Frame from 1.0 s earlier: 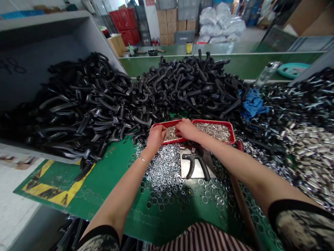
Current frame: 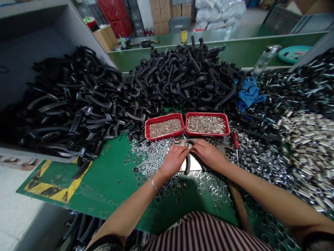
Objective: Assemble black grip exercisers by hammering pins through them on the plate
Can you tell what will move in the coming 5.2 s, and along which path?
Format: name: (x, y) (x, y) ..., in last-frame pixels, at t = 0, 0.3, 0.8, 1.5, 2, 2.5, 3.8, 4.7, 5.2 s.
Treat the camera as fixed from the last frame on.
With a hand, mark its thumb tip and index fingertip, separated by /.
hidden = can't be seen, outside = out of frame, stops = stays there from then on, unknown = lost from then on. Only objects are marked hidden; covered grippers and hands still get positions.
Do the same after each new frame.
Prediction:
black grip exerciser: (192, 155) (190, 155) (192, 155) (195, 157) (191, 157) (191, 157) (195, 160) (141, 163) (116, 177)
wooden-handled hammer: (235, 190) (235, 190) (235, 190) (263, 198) (226, 164) (217, 161) (218, 153) (233, 175) (239, 184)
left hand: (186, 156)/(190, 151) (189, 152)/(188, 152) (188, 154)/(188, 154) (184, 146)/(186, 145) (161, 128)/(161, 129) (187, 139)/(188, 142) (193, 163)/(193, 159) (137, 169)/(135, 166) (126, 140)/(132, 134)
right hand: (192, 150)/(191, 150) (191, 151)/(192, 151) (199, 155)/(193, 151) (227, 162)/(224, 164) (215, 160)/(210, 155) (210, 158)/(215, 164) (208, 149)/(210, 153) unknown

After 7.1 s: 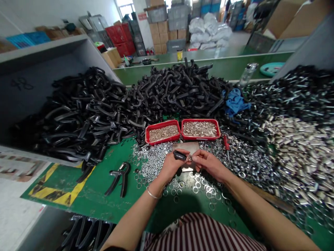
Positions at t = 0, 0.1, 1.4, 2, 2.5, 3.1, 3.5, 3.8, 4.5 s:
black T-shaped gripper handle: (180, 155) (181, 155) (183, 161) (178, 150) (183, 153) (180, 151) (182, 155) (184, 155) (185, 149)
silver coil spring: (191, 158) (192, 158) (190, 146) (175, 142) (180, 145) (173, 138) (176, 140) (177, 139) (183, 141)
adjusting screw with black knob: hidden hidden hidden hidden hidden hidden (268, 150) (214, 147) (190, 150)
left hand: (190, 159)/(188, 154) (190, 158)/(189, 153) (187, 147)/(187, 149) (181, 142)/(183, 144) (185, 146)/(186, 148) (179, 137)/(181, 141) (181, 140)/(183, 143) (183, 139)/(185, 144) (187, 143)/(185, 148)
right hand: (194, 157)/(194, 160) (194, 156)/(194, 158) (191, 148)/(190, 146) (194, 155)/(193, 155) (189, 155)/(190, 153) (269, 151)/(269, 152) (275, 152)/(277, 156) (226, 151)/(224, 147) (192, 151)/(192, 153)

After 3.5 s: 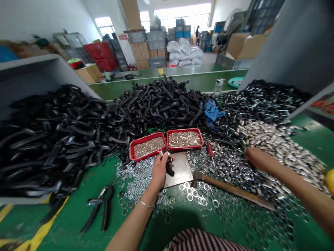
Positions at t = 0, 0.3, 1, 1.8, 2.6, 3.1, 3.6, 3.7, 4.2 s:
wooden-handled hammer: (230, 189) (230, 189) hidden hidden hidden (219, 183) (213, 175) (212, 176) (202, 164)
silver coil spring: (161, 153) (162, 152) (168, 153) (164, 158) (170, 162) (179, 160) stops
adjusting screw with black knob: (244, 151) (198, 155) (176, 162) (174, 165) (174, 176) hidden hidden hidden hidden
left hand: (166, 152)/(169, 156) (168, 152)/(170, 156) (171, 155)/(171, 160) (167, 158)/(170, 159) (174, 161)/(174, 162) (175, 140)/(176, 143) (176, 139)/(177, 139) (175, 146)/(176, 145) (172, 159)/(171, 162)
right hand: (249, 152)/(252, 156) (209, 159)/(207, 155) (177, 163)/(178, 165) (172, 169)/(176, 172) (175, 171)/(177, 182) (207, 181)/(205, 178) (203, 174)/(205, 174) (202, 175)/(205, 175) (198, 163)/(194, 158)

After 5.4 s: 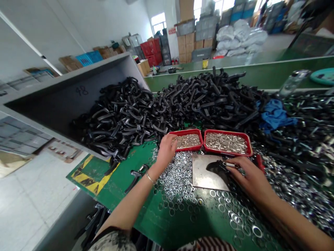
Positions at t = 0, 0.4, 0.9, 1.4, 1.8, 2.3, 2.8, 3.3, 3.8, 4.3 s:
black T-shaped gripper handle: (217, 168) (212, 175) (216, 171) (219, 183) (223, 199) (216, 195) (210, 193) (206, 187) stops
black hooked gripper handle: hidden hidden (194, 103) (204, 178) (208, 182) (206, 168) (213, 169) (200, 174) (200, 174) (203, 171)
silver coil spring: (230, 165) (226, 172) (225, 164) (220, 159) (216, 170) (212, 172) (217, 172) (212, 173) stops
left hand: (177, 143)/(179, 138) (196, 118)/(196, 117) (198, 104)/(197, 103) (209, 156)/(213, 160) (214, 166)/(214, 174) (208, 170)/(207, 168) (213, 175)/(208, 171) (214, 138)/(214, 139) (213, 138)/(214, 137) (205, 166)/(204, 168)
right hand: (228, 169)/(225, 164) (225, 175)/(219, 167) (228, 161)/(222, 163) (220, 161)/(220, 166) (217, 173)/(221, 179) (217, 172)/(221, 182) (217, 175)/(217, 173) (219, 140)/(220, 140) (224, 135)/(224, 136) (218, 165)/(219, 167)

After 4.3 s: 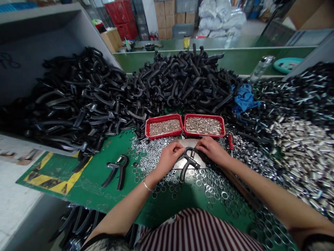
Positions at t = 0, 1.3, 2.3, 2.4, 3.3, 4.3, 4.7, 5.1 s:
wooden-handled hammer: (230, 176) (230, 176) (230, 176) (230, 176) (230, 176) (225, 160) (224, 165) (214, 169)
black T-shaped gripper handle: (186, 167) (190, 164) (190, 162) (191, 161) (194, 165) (191, 167) stops
black hooked gripper handle: (184, 154) (186, 151) (190, 151) (191, 151) (191, 157) (179, 154) (179, 154) (185, 155)
left hand: (185, 149)/(184, 150) (190, 165)/(191, 156) (196, 159)/(191, 155) (196, 159)/(192, 157) (200, 163)/(199, 154) (197, 156)/(197, 151) (197, 158)/(196, 149) (186, 164)/(185, 146)
right hand: (197, 147)/(197, 149) (203, 148)/(202, 148) (203, 149)/(202, 151) (200, 152)/(199, 153) (203, 155)/(203, 158) (218, 157)/(220, 156) (216, 164)/(212, 159) (205, 167)/(199, 160)

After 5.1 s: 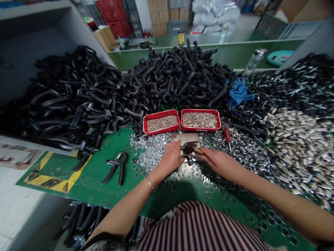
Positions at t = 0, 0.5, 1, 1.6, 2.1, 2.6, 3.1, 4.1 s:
wooden-handled hammer: (210, 157) (228, 173) (199, 168) stops
black T-shaped gripper handle: (189, 160) (181, 155) (179, 152) stops
black hooked gripper handle: (183, 149) (191, 144) (189, 151) (189, 151) (187, 152) (189, 152) stops
red-handled screwdriver: (228, 137) (228, 137) (231, 130) (191, 132) (183, 136) (192, 131) (183, 132) hidden
left hand: (184, 157)/(182, 140) (186, 151)/(183, 137) (181, 151)/(180, 143) (182, 151)/(178, 143) (183, 153)/(179, 144) (182, 152)/(179, 144) (182, 152)/(179, 144) (153, 123)/(154, 123)
right hand: (202, 157)/(196, 151) (215, 149)/(214, 155) (230, 133)/(236, 134) (189, 134)/(190, 135) (181, 139)/(182, 138) (191, 132)/(192, 133) (181, 138)/(182, 138) (167, 122)/(169, 124)

